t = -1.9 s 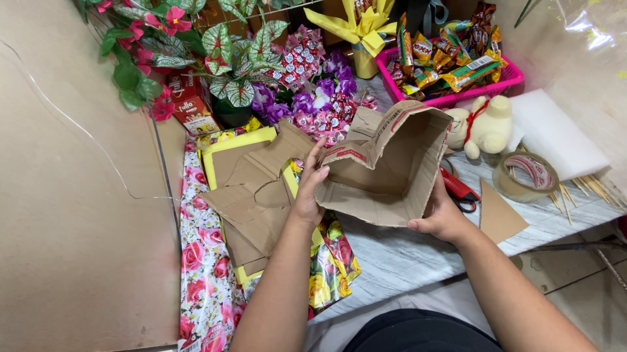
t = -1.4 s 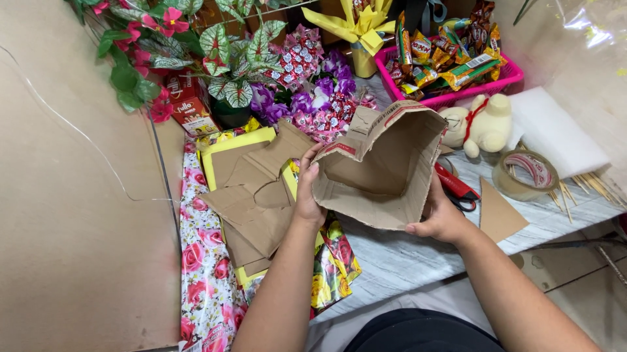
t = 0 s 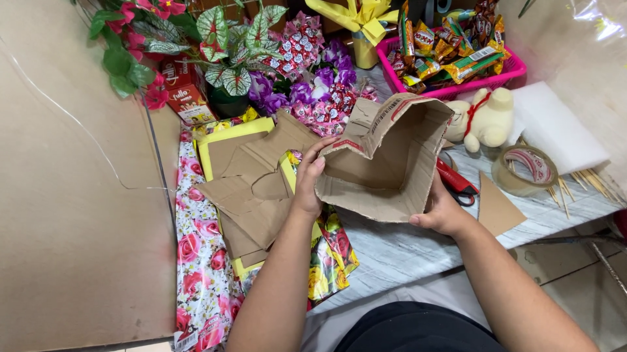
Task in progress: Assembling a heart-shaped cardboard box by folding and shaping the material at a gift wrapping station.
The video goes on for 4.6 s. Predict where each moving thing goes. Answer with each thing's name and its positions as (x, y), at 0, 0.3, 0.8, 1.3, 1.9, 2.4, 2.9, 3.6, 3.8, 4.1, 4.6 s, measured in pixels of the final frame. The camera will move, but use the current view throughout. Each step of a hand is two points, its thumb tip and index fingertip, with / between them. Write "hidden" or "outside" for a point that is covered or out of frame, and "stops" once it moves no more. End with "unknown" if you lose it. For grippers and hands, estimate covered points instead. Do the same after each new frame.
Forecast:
left hand: (322, 159)/(333, 138) (321, 161)/(321, 128) (323, 163)/(315, 127) (324, 165)/(315, 125) (326, 166)/(333, 136) (324, 163)/(335, 137) (324, 166)/(337, 142) (334, 173)/(338, 137) (331, 166)/(336, 139) (320, 159)/(335, 140) (293, 154)/(331, 140)

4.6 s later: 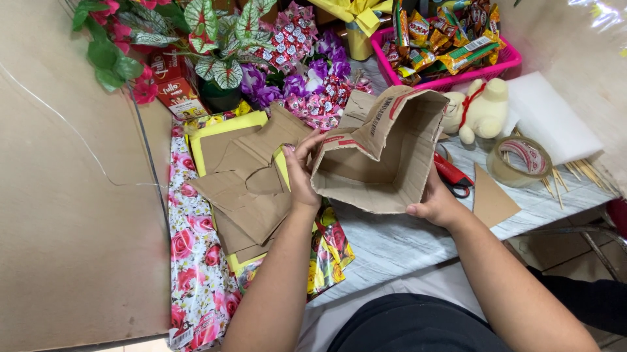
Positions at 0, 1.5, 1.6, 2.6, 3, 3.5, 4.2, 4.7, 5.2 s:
heart-shaped cardboard box: (379, 151) (352, 130) (351, 131) (355, 132) (359, 131) (355, 133) (376, 143) stops
left hand: (286, 147)/(325, 133) (342, 170)/(315, 131) (340, 170)/(315, 133) (325, 159)/(294, 116) (325, 159)/(295, 116) (312, 161)/(296, 120) (341, 169)/(314, 121) (343, 169)/(317, 121) (345, 171)/(321, 123)
right hand: (405, 213)/(422, 146) (425, 149)/(400, 143) (425, 154)/(420, 133) (399, 163)/(386, 171) (411, 162)/(395, 163) (409, 161)/(390, 160) (420, 121)/(380, 105) (416, 132)/(381, 99) (415, 129)/(383, 102)

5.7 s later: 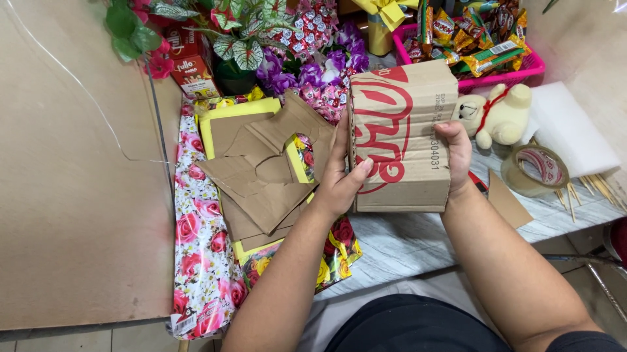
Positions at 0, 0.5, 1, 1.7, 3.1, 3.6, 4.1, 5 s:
heart-shaped cardboard box: (402, 137) (403, 139) (403, 138) (400, 148) (421, 160) stops
left hand: (369, 163)/(345, 112) (373, 164)/(347, 114) (369, 162)/(348, 115) (418, 179)/(421, 120) (415, 171)/(406, 134) (409, 218)/(406, 160) (413, 215)/(409, 159) (416, 220)/(410, 164)
right hand: (437, 126)/(407, 100) (441, 127)/(409, 98) (442, 119)/(411, 98) (438, 164)/(418, 145) (441, 195)/(452, 156) (440, 193)/(458, 150) (447, 188)/(480, 139) (449, 193)/(476, 155)

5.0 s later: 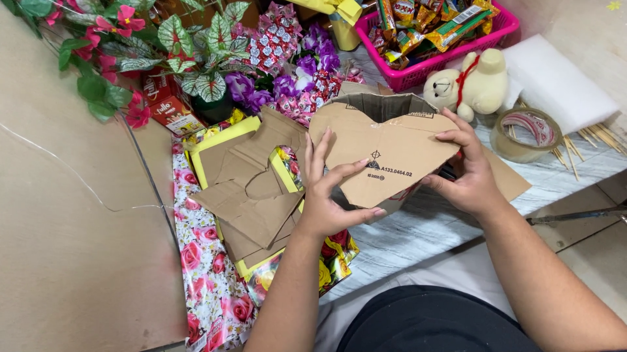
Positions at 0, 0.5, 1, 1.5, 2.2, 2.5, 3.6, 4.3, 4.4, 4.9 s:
left hand: (384, 214)/(366, 161) (385, 213)/(368, 163) (380, 207)/(371, 167) (387, 204)/(379, 172) stops
right hand: (419, 180)/(438, 137) (420, 179)/(439, 139) (427, 173)/(439, 137) (427, 172)/(436, 138) (426, 174)/(436, 142) (427, 175)/(440, 139) (450, 154)/(449, 119) (449, 161)/(467, 132) (447, 162)/(470, 140) (432, 167)/(449, 145)

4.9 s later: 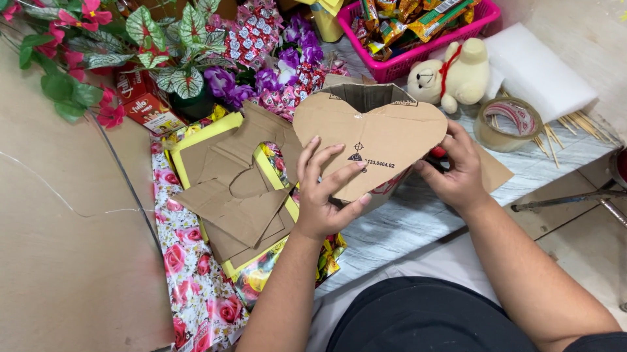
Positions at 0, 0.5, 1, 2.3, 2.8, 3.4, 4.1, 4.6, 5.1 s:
right hand: (416, 159)/(432, 136) (413, 170)/(425, 153) (390, 180)/(391, 174) (397, 177)/(447, 129) (410, 166)/(432, 117) (412, 162)/(426, 129) (429, 154)/(430, 125) (404, 173)/(431, 127) (396, 180)/(432, 125)

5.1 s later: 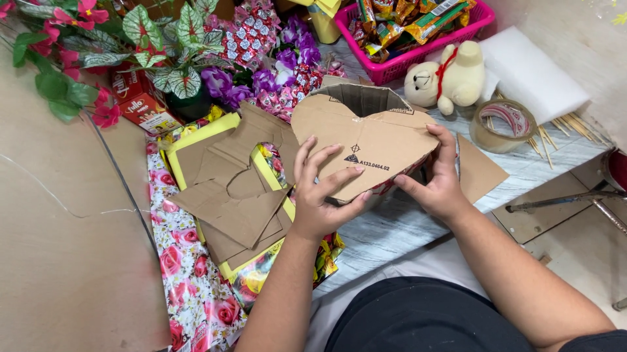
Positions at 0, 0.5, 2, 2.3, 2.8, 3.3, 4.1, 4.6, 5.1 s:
right hand: (393, 181)/(429, 126) (394, 177)/(427, 129) (430, 148)/(425, 132) (430, 149)/(427, 134) (434, 149)/(430, 134) (426, 152)/(419, 135) (422, 154)/(419, 136) (423, 156)/(419, 137) (403, 167)/(419, 140)

